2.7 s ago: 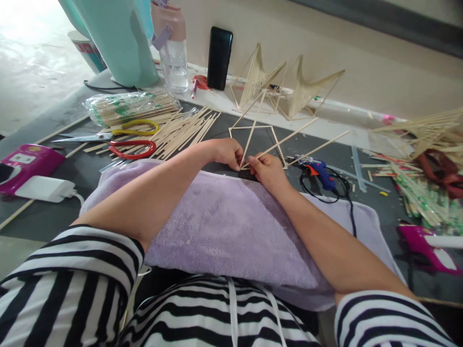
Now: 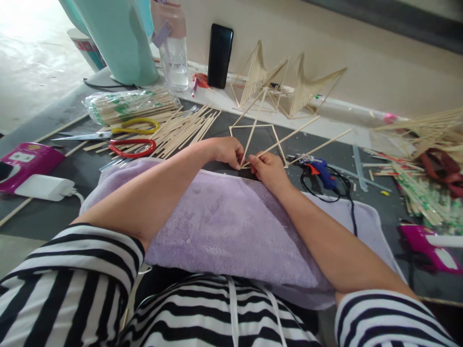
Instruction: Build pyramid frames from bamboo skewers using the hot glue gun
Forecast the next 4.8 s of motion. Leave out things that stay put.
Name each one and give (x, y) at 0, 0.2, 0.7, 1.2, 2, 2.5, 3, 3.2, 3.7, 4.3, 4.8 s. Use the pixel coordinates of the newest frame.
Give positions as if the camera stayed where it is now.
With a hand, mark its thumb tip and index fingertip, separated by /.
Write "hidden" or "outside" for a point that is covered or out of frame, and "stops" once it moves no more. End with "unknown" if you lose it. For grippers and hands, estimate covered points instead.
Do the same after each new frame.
left hand: (237, 169)/(239, 168) (238, 169)/(239, 168) (238, 169)/(239, 168) (238, 169)/(239, 167) (237, 169)/(242, 165) (238, 166)/(241, 162) (239, 168)/(238, 164) (239, 168)/(238, 164) (238, 168)/(238, 165) (239, 159)/(238, 155) (257, 154)/(256, 154)
right hand: (249, 156)/(252, 169) (249, 156)/(252, 169) (249, 156)/(252, 169) (249, 156)/(252, 169) (249, 156)/(252, 167) (248, 156)/(249, 165) (248, 156)/(248, 164) (248, 156)/(248, 165) (248, 156)/(251, 168) (249, 156)/(248, 158) (274, 146)/(266, 143)

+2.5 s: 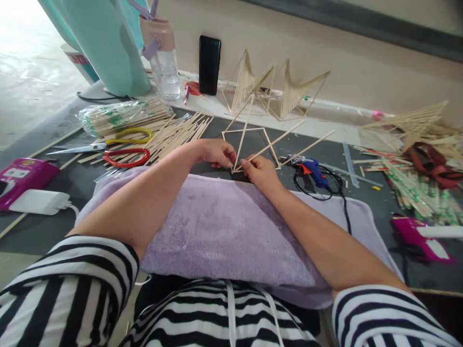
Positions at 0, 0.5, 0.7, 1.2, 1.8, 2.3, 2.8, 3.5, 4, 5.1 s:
blue hot glue gun: (313, 171) (313, 171) (313, 171) (313, 171) (313, 171) (313, 171) (313, 171) (313, 171) (313, 171) (337, 175)
left hand: (231, 170)/(234, 166) (232, 172)/(232, 168) (233, 172)/(231, 168) (232, 172)/(231, 169) (231, 164)/(231, 160) (249, 158)/(249, 158) (236, 170)/(235, 164) (241, 172)/(237, 169) (244, 172)/(238, 169) (245, 171)/(239, 169)
right hand: (241, 160)/(242, 168) (241, 160)/(241, 167) (241, 160)/(242, 168) (241, 159)/(245, 171) (241, 160)/(241, 162) (264, 149)/(257, 147) (256, 151)/(248, 154) (250, 152)/(247, 161) (262, 154)/(263, 151) (333, 187)/(333, 180)

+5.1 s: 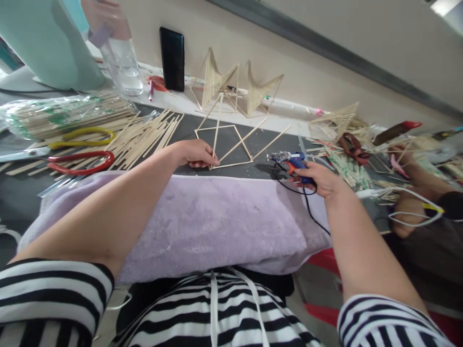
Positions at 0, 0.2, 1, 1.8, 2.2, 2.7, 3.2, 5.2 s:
blue hot glue gun: (295, 163) (291, 164) (252, 169) (244, 166) (244, 166) (246, 166) (243, 166) (281, 164)
left hand: (221, 167)/(215, 166) (222, 167)/(215, 166) (223, 162)/(215, 166) (224, 153)/(216, 166) stops
right hand: (293, 173)/(293, 167) (284, 177)/(291, 167) (249, 185)/(249, 170) (244, 180)/(241, 170) (244, 180)/(241, 169) (245, 180)/(241, 165) (243, 181)/(240, 168) (288, 158)/(285, 169)

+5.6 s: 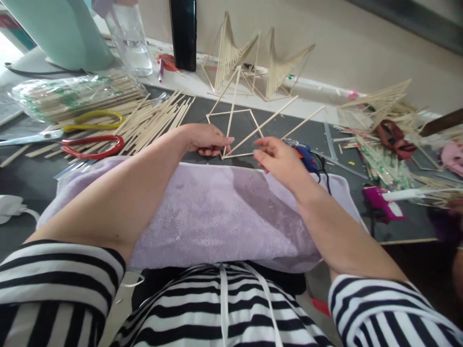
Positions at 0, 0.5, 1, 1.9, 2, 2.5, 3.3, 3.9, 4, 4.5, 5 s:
left hand: (236, 144)/(228, 154) (231, 156)/(224, 154) (225, 163)/(222, 156) stops
right hand: (254, 153)/(253, 147) (232, 144)/(235, 145) (233, 143)/(234, 148) (231, 143)/(230, 149) stops

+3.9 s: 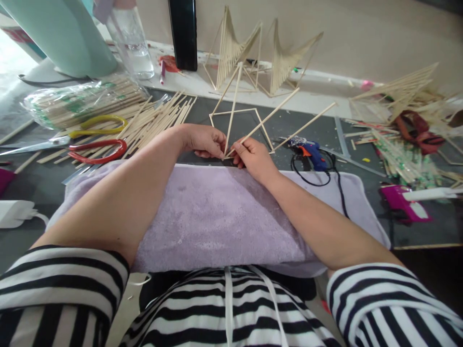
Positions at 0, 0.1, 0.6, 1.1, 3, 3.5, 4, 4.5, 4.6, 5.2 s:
bamboo skewer frame with square base: (242, 130) (243, 130) (241, 130) (241, 130) (256, 125) (258, 128) (263, 129) (262, 130) (260, 130) (264, 128)
left hand: (226, 162)/(223, 156) (225, 163)/(223, 156) (224, 163)/(225, 158) (223, 162)/(226, 158) (238, 115)/(230, 118) (249, 115)/(247, 119) (283, 110)/(280, 106) (278, 100)/(294, 82) (277, 99)/(294, 84) (295, 100)/(295, 103)

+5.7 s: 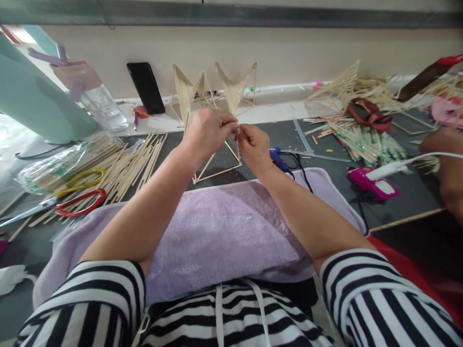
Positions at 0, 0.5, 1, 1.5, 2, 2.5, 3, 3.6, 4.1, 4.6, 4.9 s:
bamboo skewer frame with square base: (217, 154) (217, 154) (217, 153) (210, 154) (196, 155) (193, 157) (192, 160) (192, 162) stops
left hand: (234, 126)/(235, 129) (237, 124)/(236, 129) (236, 123)/(236, 128) (226, 125)/(226, 131) (211, 133)/(213, 135) (208, 134)/(209, 136) (208, 134)/(211, 139) (206, 143)/(211, 143) (205, 144)/(211, 140) (204, 144)/(211, 141) (203, 144)/(209, 144)
right hand: (235, 128)/(232, 139) (243, 134)/(241, 141) (243, 166)/(241, 171) (238, 168)/(237, 173) (229, 175)/(226, 179) (224, 156)/(219, 155) (212, 147)/(209, 146) (211, 147)/(209, 150) stops

